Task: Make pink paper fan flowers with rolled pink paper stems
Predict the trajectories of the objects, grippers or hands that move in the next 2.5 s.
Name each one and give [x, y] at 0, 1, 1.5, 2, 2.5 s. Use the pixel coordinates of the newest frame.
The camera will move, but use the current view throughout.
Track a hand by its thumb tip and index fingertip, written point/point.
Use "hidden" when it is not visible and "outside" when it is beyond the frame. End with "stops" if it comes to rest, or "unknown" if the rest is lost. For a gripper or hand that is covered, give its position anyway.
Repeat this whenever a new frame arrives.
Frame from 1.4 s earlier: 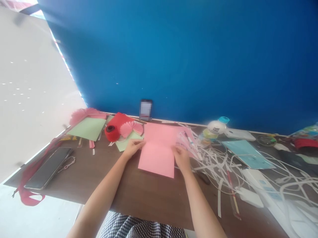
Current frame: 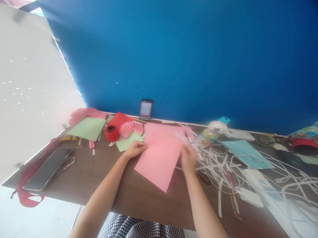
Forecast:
pink paper sheet: [158, 165] [152, 173] [159, 169] [160, 154] [158, 146]
left hand: [148, 147]/[148, 149] [176, 144]/[170, 148] [170, 135]/[167, 140] [158, 121]/[155, 128] [146, 115]/[145, 122]
right hand: [182, 145]/[180, 145] [174, 147]/[170, 145] [172, 140]/[171, 146] [173, 147]/[173, 152] [185, 156]/[187, 163]

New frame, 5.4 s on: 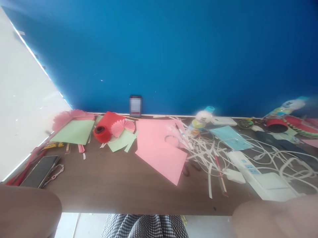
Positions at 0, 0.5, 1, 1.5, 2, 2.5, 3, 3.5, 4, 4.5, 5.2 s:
pink paper sheet: [161, 159] [161, 159] [161, 159] [162, 159] [156, 161] [156, 171] [150, 158] [153, 158] [151, 162] stops

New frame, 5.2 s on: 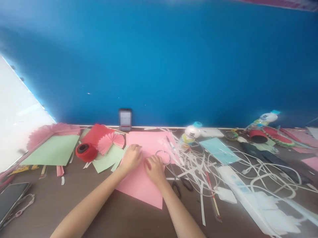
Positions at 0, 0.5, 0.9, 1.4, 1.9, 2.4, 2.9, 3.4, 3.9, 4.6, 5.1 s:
pink paper sheet: [142, 180] [140, 181] [140, 182] [139, 188] [144, 181] [144, 179] [135, 175] [135, 164] [136, 162] [130, 156] [141, 171]
left hand: [139, 152]/[143, 147] [139, 163]/[142, 164] [139, 163]/[141, 164] [136, 167]/[139, 167] [128, 162]/[132, 163] [134, 157]/[136, 157] [125, 151]/[127, 149] [122, 148]/[122, 144] [118, 147]/[118, 142] [117, 146]/[122, 144] [120, 152]/[123, 143]
right hand: [147, 161]/[146, 162] [147, 161]/[144, 162] [148, 162]/[144, 162] [145, 166]/[142, 168] [150, 162]/[148, 165] [151, 160]/[148, 159] [156, 161]/[156, 166] [130, 183]/[127, 170] [131, 179]/[129, 175] [132, 162]/[134, 165] [154, 139]/[153, 140]

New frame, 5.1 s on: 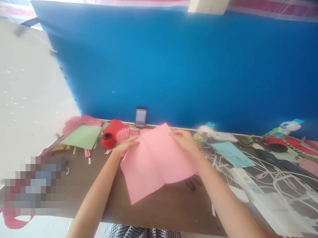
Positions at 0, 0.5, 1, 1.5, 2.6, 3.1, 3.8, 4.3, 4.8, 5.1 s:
pink paper sheet: [157, 161] [153, 175] [153, 177] [152, 179] [153, 177] [152, 178] [152, 164] [166, 161] stops
left hand: [139, 143]/[140, 136] [151, 146]/[152, 148] [153, 146]/[155, 149] [152, 147]/[155, 150] [145, 162]/[146, 151] [144, 162]/[143, 150] [143, 160]/[141, 149] [142, 159]/[140, 148] [146, 172]/[144, 154] [151, 183]/[150, 165]
right hand: [170, 133]/[169, 135] [157, 146]/[154, 141] [157, 145]/[156, 146] [157, 146]/[155, 148] [156, 158]/[155, 149] [156, 157]/[156, 148] [158, 160]/[157, 151] [160, 161]/[159, 150] unknown

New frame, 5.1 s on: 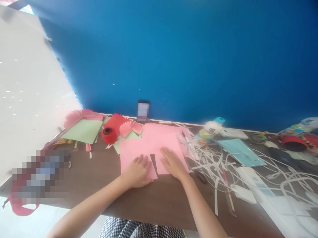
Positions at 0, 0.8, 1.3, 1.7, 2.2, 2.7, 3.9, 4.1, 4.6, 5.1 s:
pink paper sheet: [170, 155] [171, 158] [167, 158] [166, 158] [155, 153] [155, 161] [159, 160] [158, 148] [159, 150] [161, 154]
pink paper half sheet: [137, 159] [99, 112] [96, 124] stops
left hand: [152, 178]/[151, 161] [85, 123]/[83, 119] [132, 147]/[132, 140] [154, 149]/[152, 142] [145, 143]/[144, 141] [148, 144]/[147, 137] [149, 157]/[149, 137] [148, 154]/[148, 135] [147, 144]/[151, 143] [151, 148]/[151, 147]
right hand: [162, 159]/[160, 149] [162, 161]/[162, 150] [157, 167]/[158, 151] [159, 163]/[160, 148] [168, 155]/[164, 151] [163, 162]/[161, 157] [169, 159]/[165, 158] [169, 158]/[166, 158] [170, 152]/[172, 150] [175, 150]/[175, 150]

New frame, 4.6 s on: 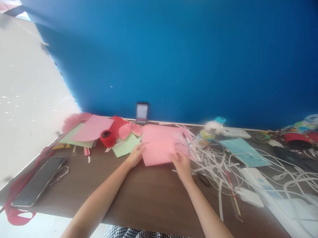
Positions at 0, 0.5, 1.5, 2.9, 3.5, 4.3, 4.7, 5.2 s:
pink paper sheet: [159, 152] [161, 156] [161, 158] [161, 158] [161, 159] [162, 162] [160, 173] [159, 161]
left hand: [146, 146]/[151, 145] [150, 150]/[150, 150] [150, 150]/[150, 149] [149, 149]/[150, 149] [149, 149]/[150, 149] [148, 151]/[151, 151] [154, 159]/[152, 164] [151, 151]/[151, 154]

